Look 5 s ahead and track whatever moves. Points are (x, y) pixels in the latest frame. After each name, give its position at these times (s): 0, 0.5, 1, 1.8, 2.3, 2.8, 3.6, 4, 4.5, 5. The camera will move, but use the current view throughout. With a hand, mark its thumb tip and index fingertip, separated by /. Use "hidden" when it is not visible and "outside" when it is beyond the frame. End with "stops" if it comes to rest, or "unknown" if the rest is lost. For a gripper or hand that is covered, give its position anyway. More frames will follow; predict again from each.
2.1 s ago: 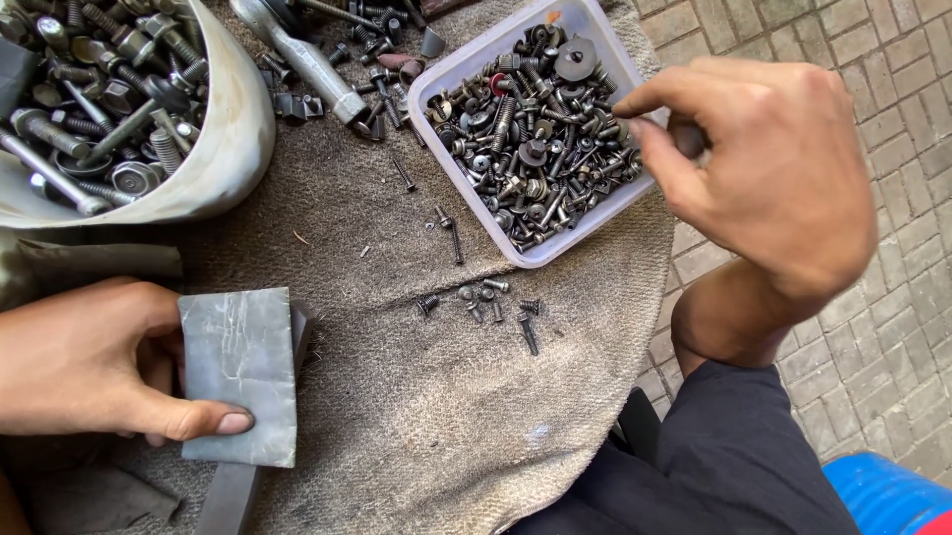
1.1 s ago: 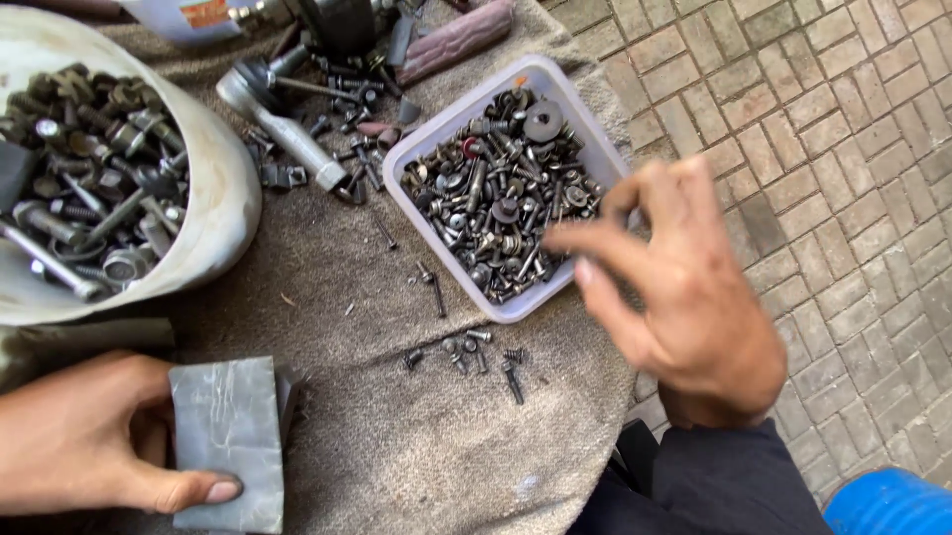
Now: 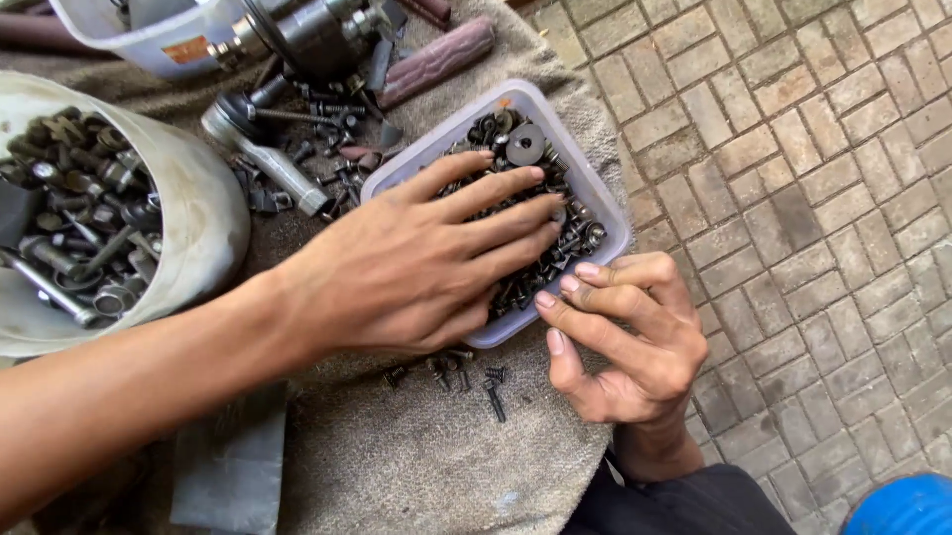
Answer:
left hand: (496, 306)/(558, 230) (492, 299)/(568, 233) (479, 305)/(551, 248) (522, 275)/(513, 226) (510, 273)/(501, 210) (506, 271)/(528, 168) (518, 243)/(491, 210) (525, 245)/(508, 189) (512, 229)/(521, 206) (523, 225)/(512, 228)

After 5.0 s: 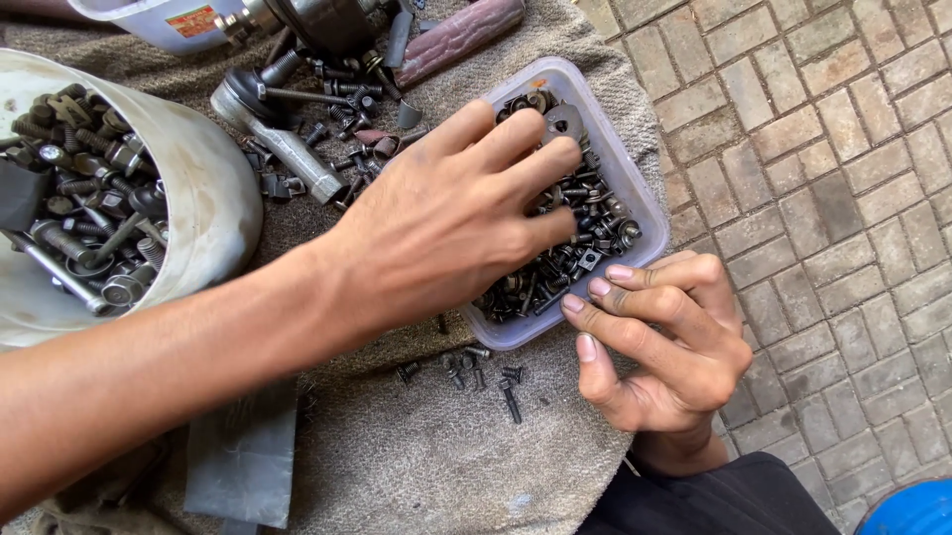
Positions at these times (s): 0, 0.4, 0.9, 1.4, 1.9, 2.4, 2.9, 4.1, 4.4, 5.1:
large dark round washer: (562, 123) (562, 123) (562, 123) (562, 123) (562, 123) (562, 123) (566, 141) (523, 207) stops
left hand: (551, 220)/(539, 223) (515, 131)/(490, 171) (534, 213)/(528, 217) (535, 202)/(519, 207) (528, 157)/(550, 166) (534, 179)/(535, 177) (516, 167)/(562, 159) (512, 163)/(522, 156) (513, 159)/(557, 93) (534, 134)/(536, 149)

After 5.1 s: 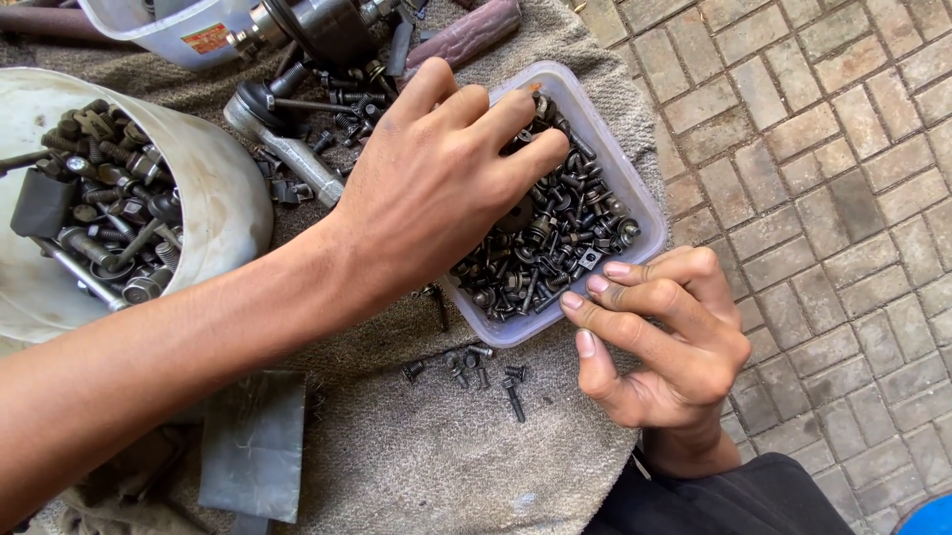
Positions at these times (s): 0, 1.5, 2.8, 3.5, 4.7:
left hand: (527, 138)/(529, 152) (547, 170)/(528, 182) (530, 235)/(578, 217) (553, 181)/(530, 200) (549, 211)/(479, 217)

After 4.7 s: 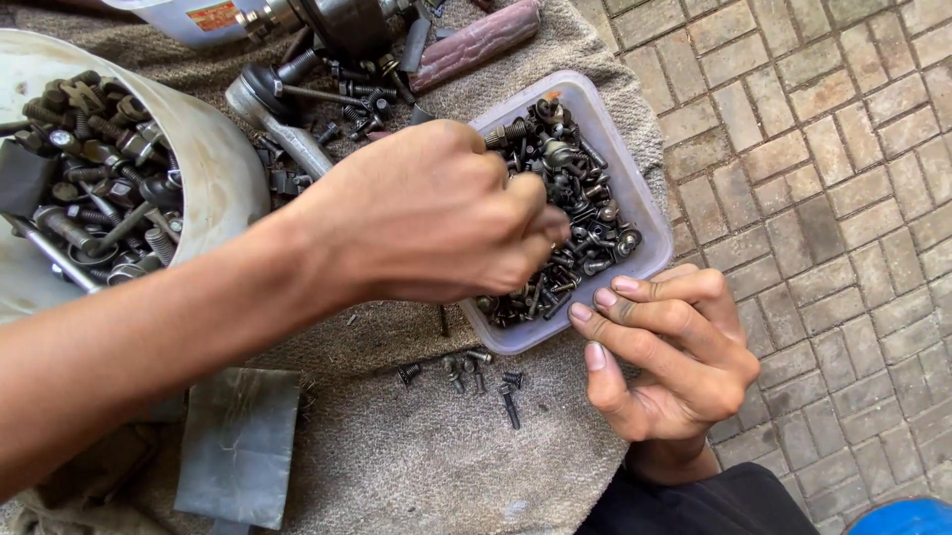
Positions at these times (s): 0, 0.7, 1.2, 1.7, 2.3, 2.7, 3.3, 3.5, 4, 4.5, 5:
large dark round washer: hidden (504, 194) (528, 187) (510, 163) (510, 163) (510, 163) (510, 163) (510, 163) (510, 163) (510, 163) hidden
left hand: (562, 224)/(490, 225) (494, 215)/(475, 217) (474, 218)/(505, 205) (524, 274)/(442, 284) (492, 295)/(419, 298) (479, 284)/(412, 266) (452, 267)/(525, 241) (407, 355)/(463, 296) (336, 498)/(366, 456) outside/(213, 468) outside/(187, 526)
right hand: (594, 330)/(575, 315) (595, 330)/(578, 317) (595, 327)/(578, 315) (598, 326)/(580, 317) (599, 329)/(582, 317) (599, 328)/(579, 317) (601, 326)/(582, 311) (603, 321)/(584, 313) (483, 318)/(482, 298) (527, 298)/(532, 293) (506, 302)/(494, 304)

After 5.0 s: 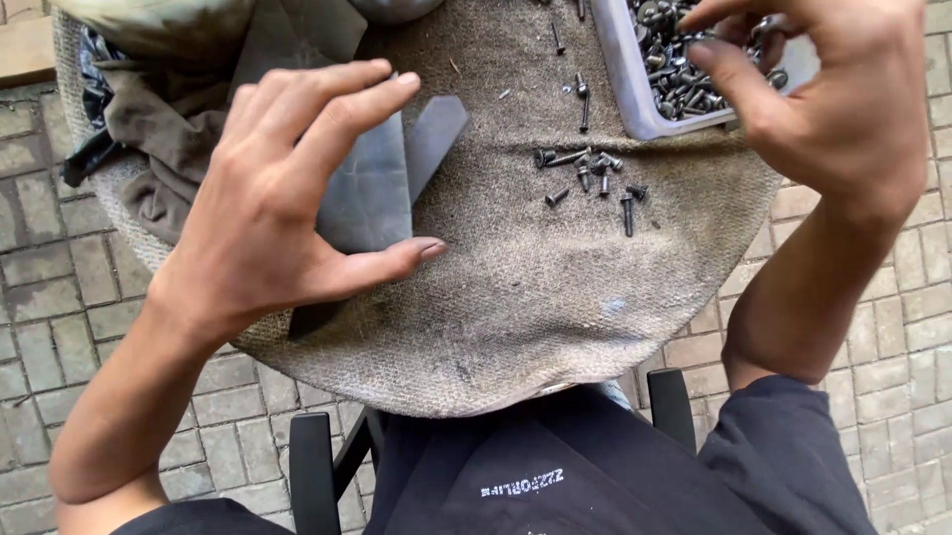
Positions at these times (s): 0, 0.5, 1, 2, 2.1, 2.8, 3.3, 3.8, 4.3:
folded grey sandpaper: (361, 175) (361, 175) (361, 175) (361, 175) (361, 175) (361, 175) (361, 175) (412, 145) (410, 154)
flat dark steel blade: (330, 294) (330, 294) (330, 294) (330, 294) (330, 294) (330, 294) (330, 294) (330, 294) (358, 247)
long thin dark screw: (585, 113) (589, 81) (594, 49) (602, 89) (601, 98) (577, 97) (557, 95) (486, 55) hidden
short silver round-head screw: (582, 86) (582, 86) (582, 86) (563, 135) (563, 147) (552, 172) stops
left hand: (442, 243)/(408, 85) (481, 249)/(459, 110) (477, 242)/(447, 108) (462, 214)/(436, 78) (461, 212)/(435, 78) (463, 204)/(424, 53) (450, 222)/(410, 74) (454, 268)/(414, 159) (363, 120)/(360, 35)
right hand: (692, 41)/(688, 30) (587, 125)/(589, 123) (604, 55)/(587, 48) (560, 130)/(559, 121) (560, 140)/(559, 136) (551, 105)/(556, 95) (541, 73)/(549, 74) (484, 48)/(470, 44) (396, 94)/(381, 82)

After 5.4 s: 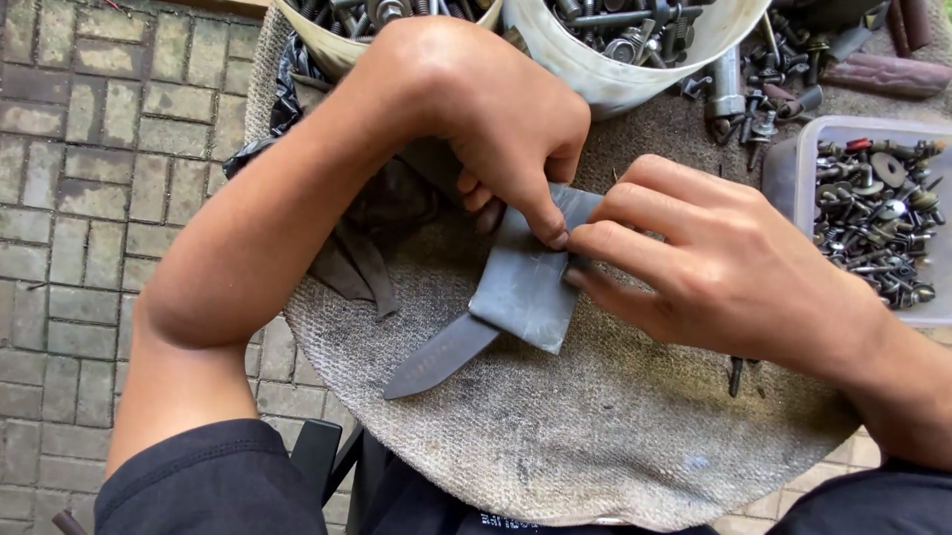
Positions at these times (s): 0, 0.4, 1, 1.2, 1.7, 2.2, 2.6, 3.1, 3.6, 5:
long thin dark screw: hidden (599, 240) (592, 257) (589, 273) (595, 255) (601, 251) (603, 235) (601, 248) (601, 260) (601, 260)
right hand: (571, 256)/(585, 246) (584, 240)/(602, 229) (576, 250)/(590, 239) (570, 267)/(584, 252) (575, 261)/(588, 244) (579, 258)/(596, 246) (582, 247)/(595, 236) (580, 256)/(595, 248) (578, 257)/(595, 248) (586, 253)/(597, 245)

